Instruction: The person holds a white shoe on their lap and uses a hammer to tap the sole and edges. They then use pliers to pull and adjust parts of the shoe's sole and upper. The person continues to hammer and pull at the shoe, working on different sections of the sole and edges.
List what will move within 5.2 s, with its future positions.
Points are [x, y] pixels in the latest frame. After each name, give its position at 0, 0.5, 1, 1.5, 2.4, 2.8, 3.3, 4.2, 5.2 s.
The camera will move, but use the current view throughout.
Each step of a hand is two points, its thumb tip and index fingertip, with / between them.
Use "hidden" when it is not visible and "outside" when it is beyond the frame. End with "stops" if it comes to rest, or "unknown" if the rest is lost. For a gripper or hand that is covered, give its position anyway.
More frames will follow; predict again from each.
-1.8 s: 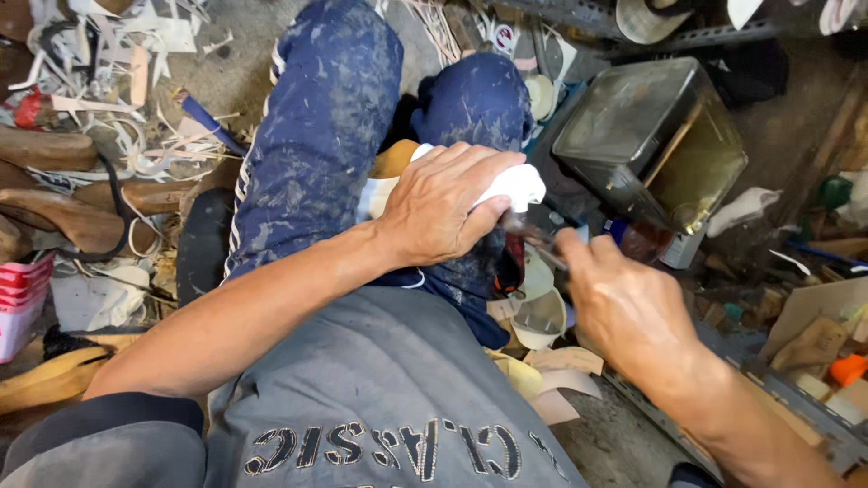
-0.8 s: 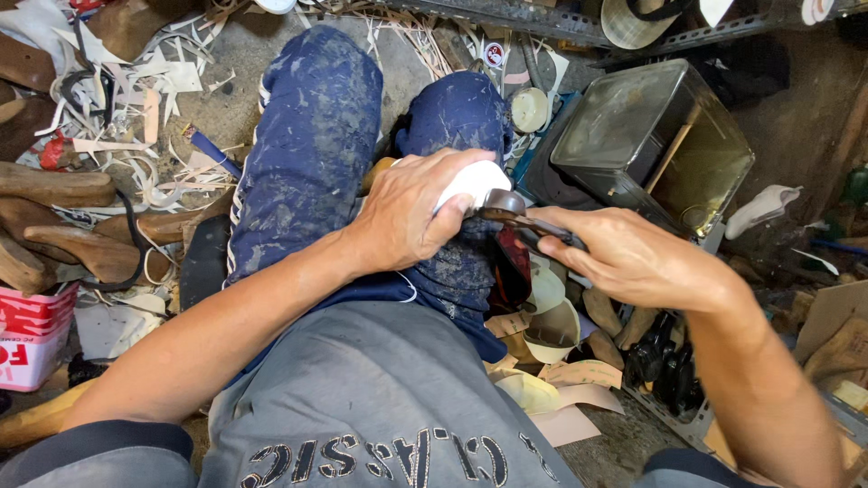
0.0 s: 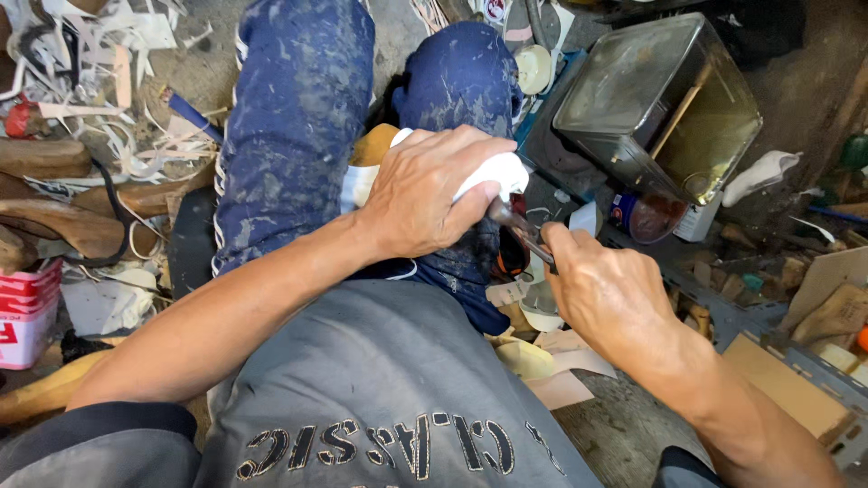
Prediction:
white shoe on a wooden last: [441, 174] [459, 152] [474, 160] [464, 170] [461, 146] [461, 146] [471, 155] [463, 167] [466, 172]
metal lasting pliers: [526, 232] [518, 209] [537, 207] [544, 214] [509, 207] [514, 185] [531, 195] [519, 223] [491, 230]
left hand: [494, 186]/[510, 147] [475, 163]/[496, 124] [488, 177]/[512, 133] [494, 179]/[513, 147] [470, 146]/[497, 111] [467, 141]/[499, 111] [484, 159]/[507, 131] [495, 167]/[506, 142] [491, 189]/[505, 153]
right hand: [551, 268]/[559, 242] [524, 235]/[504, 214] [553, 230]/[529, 223] [570, 241]/[548, 205] [519, 230]/[507, 204] [521, 200]/[495, 198] [549, 224]/[529, 203] [531, 244]/[535, 213] [483, 239]/[489, 271]

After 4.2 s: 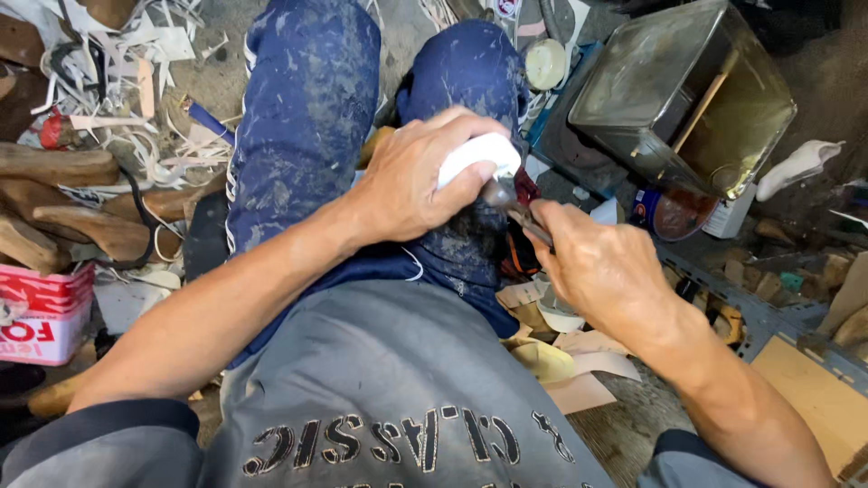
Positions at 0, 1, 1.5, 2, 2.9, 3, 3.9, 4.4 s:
white shoe on a wooden last: [458, 160] [462, 165] [426, 142] [381, 136] [419, 156] [418, 160] [418, 155] [416, 147]
metal lasting pliers: [522, 217] [490, 225] [474, 260] stops
wooden-handled cobbler's hammer: hidden hidden hidden hidden [650, 175] [614, 167] [621, 149] [575, 124]
left hand: [489, 159]/[504, 133] [487, 182]/[503, 145] [521, 153]/[512, 117] [482, 134]/[466, 33] [497, 155]/[501, 51] [494, 156]/[502, 50] [505, 155]/[497, 47] [453, 98]/outside
right hand: [535, 239]/[538, 207] [483, 234]/[489, 266] outside unknown

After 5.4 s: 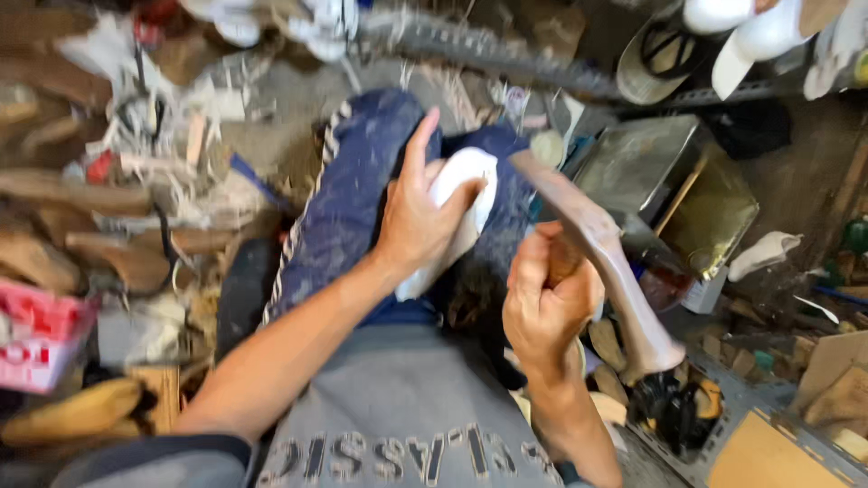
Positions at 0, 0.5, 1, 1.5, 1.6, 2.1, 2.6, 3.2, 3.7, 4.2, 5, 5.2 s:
white shoe on a wooden last: [452, 217] [455, 221] [408, 222] [445, 224] [445, 234] [450, 227] [458, 259] [448, 250] [447, 248] [473, 272] [465, 288] [453, 258]
wooden-handled cobbler's hammer: [580, 244] [568, 242] [626, 255] [660, 303] [593, 260] [673, 297] [638, 291] [594, 307] [635, 283] [653, 270] [622, 295] [623, 290]
left hand: [481, 183]/[441, 110] [489, 192]/[446, 115] [508, 237]/[521, 159] [507, 250]/[502, 178] [509, 255]/[504, 185] [517, 253]/[505, 186] [510, 281]/[524, 231] [527, 265]/[507, 233] [525, 262]/[505, 237] [482, 313]/[491, 243] [436, 302]/[437, 278] [438, 285]/[428, 263]
right hand: [516, 222]/[516, 208] [506, 234]/[510, 215] [600, 254]/[613, 228] [643, 317]/[597, 290] [571, 252]/[566, 228] [630, 282]/[596, 283] [616, 282]/[611, 276] [579, 302]/[580, 283] [608, 280]/[587, 304] [644, 271]/[622, 273] [612, 288]/[596, 289] [613, 286]/[596, 287]

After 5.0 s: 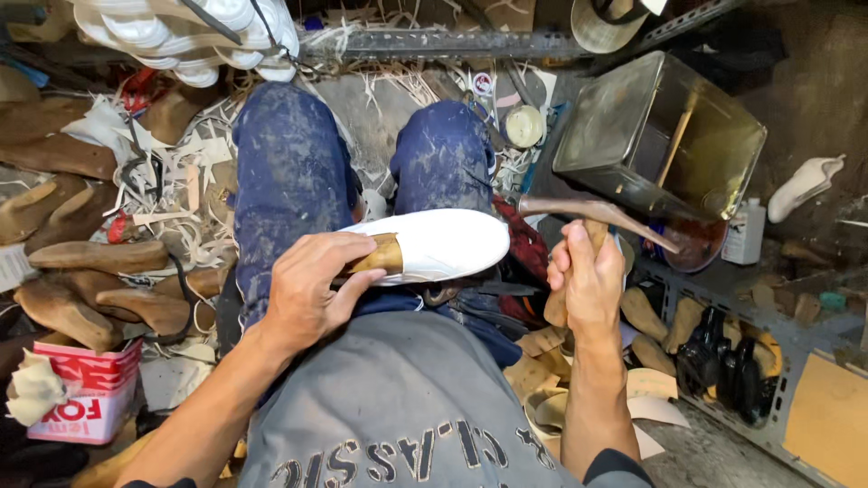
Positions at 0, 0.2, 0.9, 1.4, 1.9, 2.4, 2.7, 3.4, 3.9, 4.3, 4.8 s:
white shoe on a wooden last: [407, 248] [374, 216] [364, 182] [368, 177] [371, 181] [378, 183] [379, 190] [371, 195] stops
wooden-handled cobbler's hammer: [590, 228] [587, 222] [570, 152] [569, 136] [581, 127] [561, 72] [525, 59] [434, 107] [439, 109] [461, 242] [453, 212]
left hand: [381, 267]/[376, 244] [364, 245]/[351, 226] [384, 204]/[366, 176] [391, 207]/[376, 180] [391, 206]/[378, 179] [395, 218]/[387, 198] [394, 224]/[389, 203] [399, 220]/[388, 195] [399, 218]/[385, 190] [394, 208]/[377, 176] [397, 214]/[378, 181]
right hand: [578, 223]/[564, 229] [576, 220]/[562, 226] [526, 172]/[506, 212] [532, 169]/[519, 205] [556, 158]/[554, 148] [539, 130]/[528, 140] [502, 129]/[483, 134] [418, 139]/[434, 152] [462, 154]/[471, 145] [456, 238]/[465, 230] [475, 193]/[481, 179]

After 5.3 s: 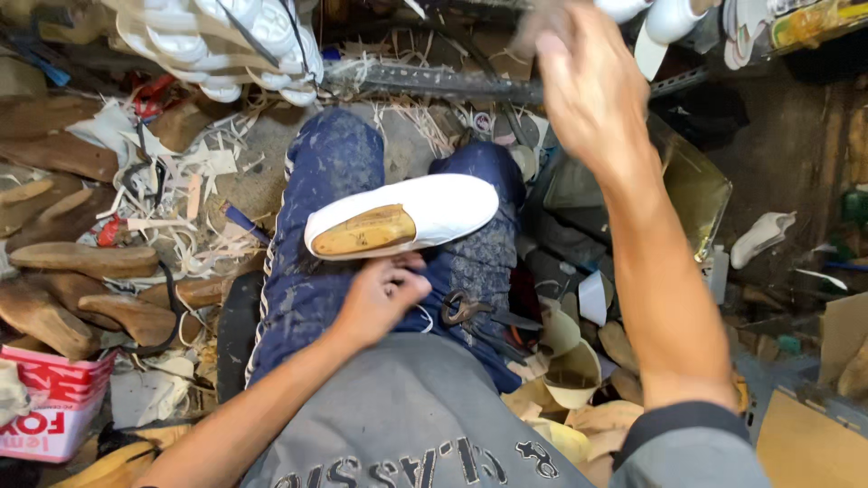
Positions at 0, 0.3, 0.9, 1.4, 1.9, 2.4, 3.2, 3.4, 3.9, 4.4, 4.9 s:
white shoe on a wooden last: [400, 217] [389, 208] [392, 220] [390, 213] [393, 214] [411, 213] [378, 157] [386, 172] [400, 164] [417, 154] [423, 152]
metal lasting pliers: [481, 314] [481, 314] [481, 314] [481, 314] [481, 314] [484, 306] [489, 295] [464, 267] [441, 204] [459, 195] [475, 206]
wooden-handled cobbler's hammer: [542, 30] outside outside stops
left hand: [420, 282]/[417, 265] [376, 232]/[375, 195] [344, 181]/[403, 176] [334, 181]/[402, 177] [341, 180]/[408, 183] [361, 248]/[439, 257] [360, 164]/[342, 106] [346, 178]/[369, 117] [377, 157]/[398, 122] [396, 141]/[416, 113] [411, 131]/[427, 102]
right hand: [557, 40]/[560, 19] outside [465, 141]/[468, 131] [467, 142]/[467, 138] [469, 141]/[469, 137] [512, 241]/[511, 246] [475, 319]/[455, 317] [457, 289]/[444, 292] [455, 225]/[448, 245] [474, 206]/[453, 216] [495, 231]/[457, 217]

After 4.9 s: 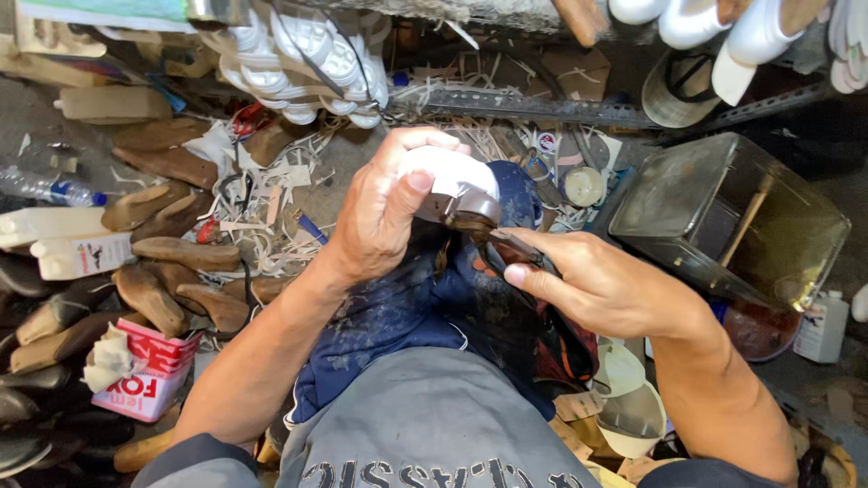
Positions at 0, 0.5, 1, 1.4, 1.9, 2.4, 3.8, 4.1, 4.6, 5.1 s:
white shoe on a wooden last: [448, 187] [459, 186] [496, 221] [508, 242] [456, 201] [474, 211] [488, 195] [485, 193] [485, 207] [480, 217]
metal lasting pliers: [499, 241] [520, 327] [576, 281] [579, 344] [517, 319] [539, 280] [557, 251] [555, 257] [555, 292] [531, 282]
left hand: [427, 171]/[452, 139] [445, 169]/[472, 140] [496, 257]/[527, 205] [530, 292]/[550, 250] [446, 226]/[460, 160] [469, 251]/[487, 197] [482, 236]/[509, 172] [475, 209]/[505, 174] [483, 244]/[508, 204] [480, 231]/[500, 195]
right hand: [519, 268]/[484, 249] [531, 345]/[506, 344] [597, 323]/[576, 261] [654, 383]/[628, 349] [523, 350]/[516, 316] [542, 316]/[517, 278] [630, 289]/[590, 239] [643, 298]/[590, 241] [626, 339]/[595, 282] [568, 303]/[550, 256]

